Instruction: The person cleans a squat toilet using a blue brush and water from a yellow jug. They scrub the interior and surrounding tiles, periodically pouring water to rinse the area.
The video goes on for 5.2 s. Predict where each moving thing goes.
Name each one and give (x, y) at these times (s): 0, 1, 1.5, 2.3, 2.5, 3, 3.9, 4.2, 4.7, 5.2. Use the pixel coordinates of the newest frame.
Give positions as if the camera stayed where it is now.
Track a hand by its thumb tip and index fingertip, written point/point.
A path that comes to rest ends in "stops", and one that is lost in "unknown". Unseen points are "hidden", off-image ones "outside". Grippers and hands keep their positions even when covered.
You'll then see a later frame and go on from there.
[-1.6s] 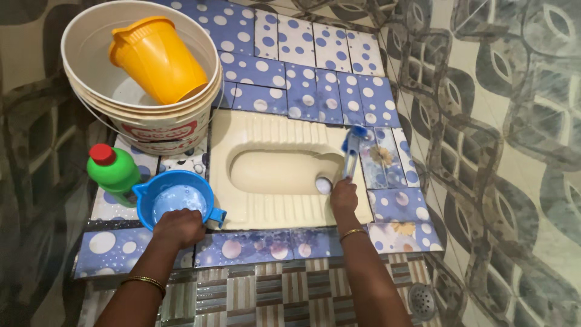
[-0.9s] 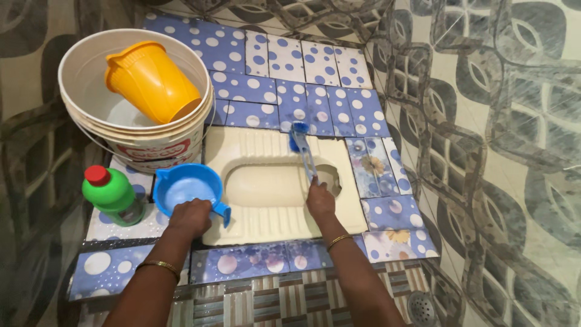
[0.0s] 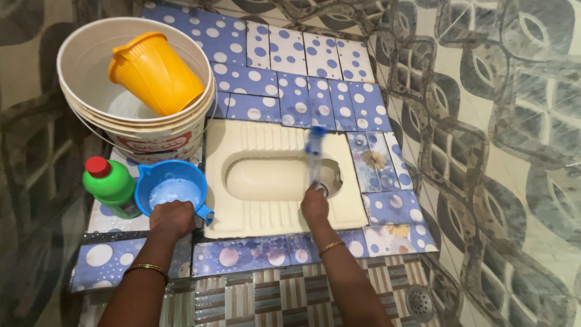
blue toilet brush: (315, 163) (406, 132) (379, 137) (407, 130) (401, 131) (374, 123) (365, 125) (359, 131) (357, 129) (355, 129)
blue plastic mug: (172, 190) (378, 193) (421, 190) stops
green bottle with red cap: (113, 187) (113, 187) (113, 187) (164, 203) (214, 166) (240, 89) (255, 88) (259, 70) (263, 62) (261, 54)
left hand: (186, 219)/(187, 215) (356, 207)/(355, 209) (328, 205)/(337, 185) (159, 192)/(151, 180) (208, 154)/(201, 141) (240, 71)/(239, 62) (260, 74)/(257, 64) (256, 57)/(256, 50) (256, 70)/(263, 32) (237, 97)/(224, 47)
right hand: (310, 196)/(317, 181) (410, 162)/(413, 150) (392, 169)/(392, 154) (414, 162)/(412, 150) (407, 161)/(407, 151) (387, 155)/(384, 146) (377, 155)/(375, 143) (375, 158)/(372, 146) (373, 155)/(370, 146) (365, 155)/(365, 147)

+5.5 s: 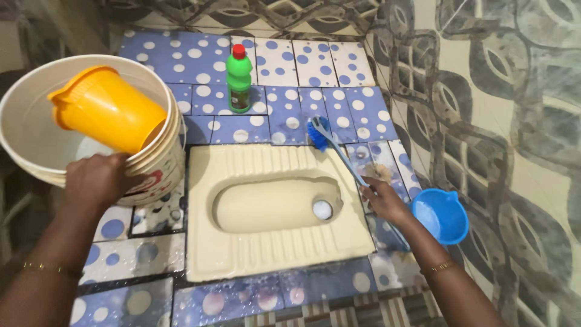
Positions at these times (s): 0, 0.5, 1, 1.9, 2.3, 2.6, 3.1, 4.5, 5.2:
blue toilet brush: (344, 160) (348, 180) (270, 186) (295, 186) (285, 189) (331, 186) (269, 188) (297, 180) (335, 188)
large white bucket: (95, 132) (94, 169) (82, 187) (104, 181) (98, 186) (101, 183) stops
left hand: (147, 180)/(125, 167) (119, 239)/(88, 231) (171, 224)/(130, 253) (173, 217)/(167, 208) (184, 209)/(163, 208) stops
right hand: (360, 188)/(361, 178) (365, 213)/(365, 201) (276, 224)/(279, 201) (314, 221)/(311, 205) (293, 226)/(302, 208) (339, 222)/(351, 205) (288, 224)/(291, 202) (313, 215)/(320, 193) (342, 226)/(349, 205)

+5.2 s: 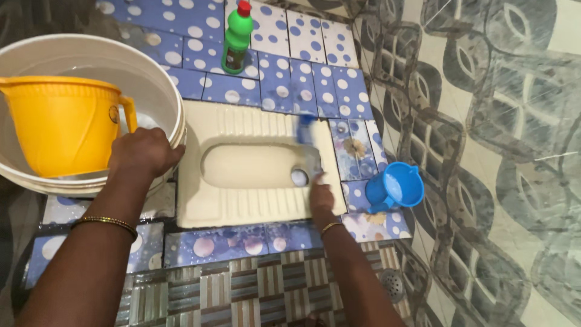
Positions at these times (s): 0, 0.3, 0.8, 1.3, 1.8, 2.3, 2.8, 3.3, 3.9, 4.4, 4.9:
blue toilet brush: (312, 154) (296, 158) (296, 198) (259, 199) (291, 198) (358, 226) (315, 222) (342, 186) (350, 196) (226, 154) (294, 148)
large white bucket: (86, 118) (89, 124) (101, 126) (99, 127) (99, 130) (114, 127) (109, 132) (111, 137) (108, 127) (99, 124) (95, 121)
left hand: (182, 149)/(159, 147) (181, 152)/(157, 150) (185, 154)/(162, 150) (187, 154)/(163, 150) (186, 154)/(163, 150) (195, 151)/(173, 148) (185, 150)/(155, 148) (184, 155)/(155, 153) (184, 152)/(158, 150) (179, 149)/(152, 149) (184, 149)/(158, 148)
right hand: (315, 188)/(323, 170) (290, 190)/(303, 172) (331, 218)/(320, 204) (299, 214)/(295, 208) (330, 214)/(322, 208) (389, 245)/(386, 237) (347, 230)/(344, 236) (359, 218)/(361, 214) (368, 233)/(370, 226) (250, 184)/(254, 177) (288, 174)/(292, 170)

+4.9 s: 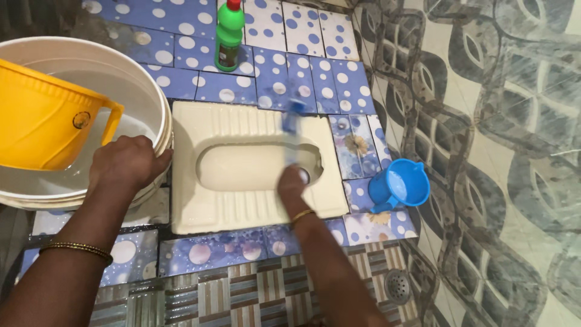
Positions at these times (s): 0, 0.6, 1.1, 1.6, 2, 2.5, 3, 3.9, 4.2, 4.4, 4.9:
blue toilet brush: (291, 145) (303, 151) (307, 148) (277, 158) (283, 156) (308, 143) (322, 150) (276, 153) (290, 145) (211, 155) (267, 153)
left hand: (169, 154)/(143, 153) (174, 141)/(150, 150) (195, 157)/(195, 145) (283, 175)/(276, 165) (282, 171)/(279, 164) (309, 146)/(314, 151) (197, 140)/(199, 123) (187, 149)/(193, 142) (180, 138)/(185, 140) (183, 137)/(189, 140) (186, 135)/(190, 136)
right hand: (285, 173)/(290, 169) (290, 176)/(296, 166) (300, 173)/(307, 171) (360, 148)/(355, 151) (429, 161)/(424, 159) (324, 130)/(318, 136) (313, 178)/(330, 164) (284, 186)/(294, 168) (286, 180)/(298, 165) (243, 192)/(244, 169) (268, 194)/(280, 176)

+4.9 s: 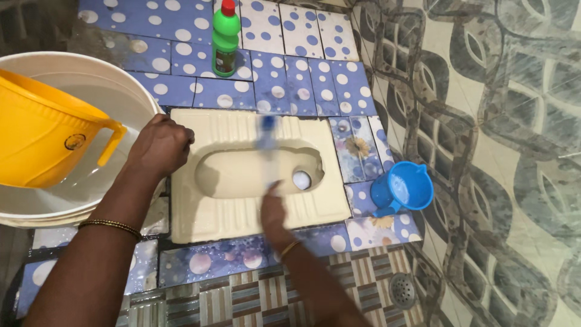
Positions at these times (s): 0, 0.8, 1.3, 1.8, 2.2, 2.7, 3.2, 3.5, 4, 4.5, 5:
blue toilet brush: (270, 157) (207, 164) (292, 157) (316, 154) (215, 163) (305, 157) (296, 158) (284, 154) (312, 154) (302, 146) (340, 146)
right hand: (271, 199)/(283, 180) (239, 203)/(239, 179) (279, 192)/(293, 172) (315, 192)/(329, 175) (242, 205)/(245, 180) (299, 192)/(315, 176) (303, 198)/(310, 178) (284, 191)/(296, 175) (314, 189)/(328, 173) (319, 179)/(322, 159) (341, 177)/(351, 160)

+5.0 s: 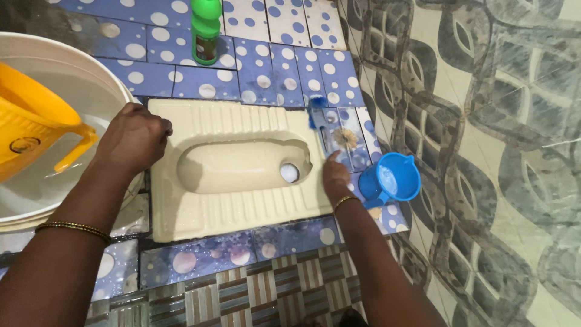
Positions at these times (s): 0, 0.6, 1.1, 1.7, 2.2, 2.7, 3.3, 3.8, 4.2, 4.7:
blue toilet brush: (325, 136) (336, 177) (329, 151) (316, 139) (312, 141) (211, 140) (180, 151) (263, 145) (285, 150) (190, 164)
right hand: (325, 168)/(336, 150) (355, 217)/(356, 197) (340, 178)/(345, 162) (302, 172)/(313, 151) (310, 177)/(323, 159) (229, 173)/(236, 152) (200, 197)/(205, 169) (265, 182)/(271, 163) (287, 189)/(296, 169) (224, 201)/(225, 175)

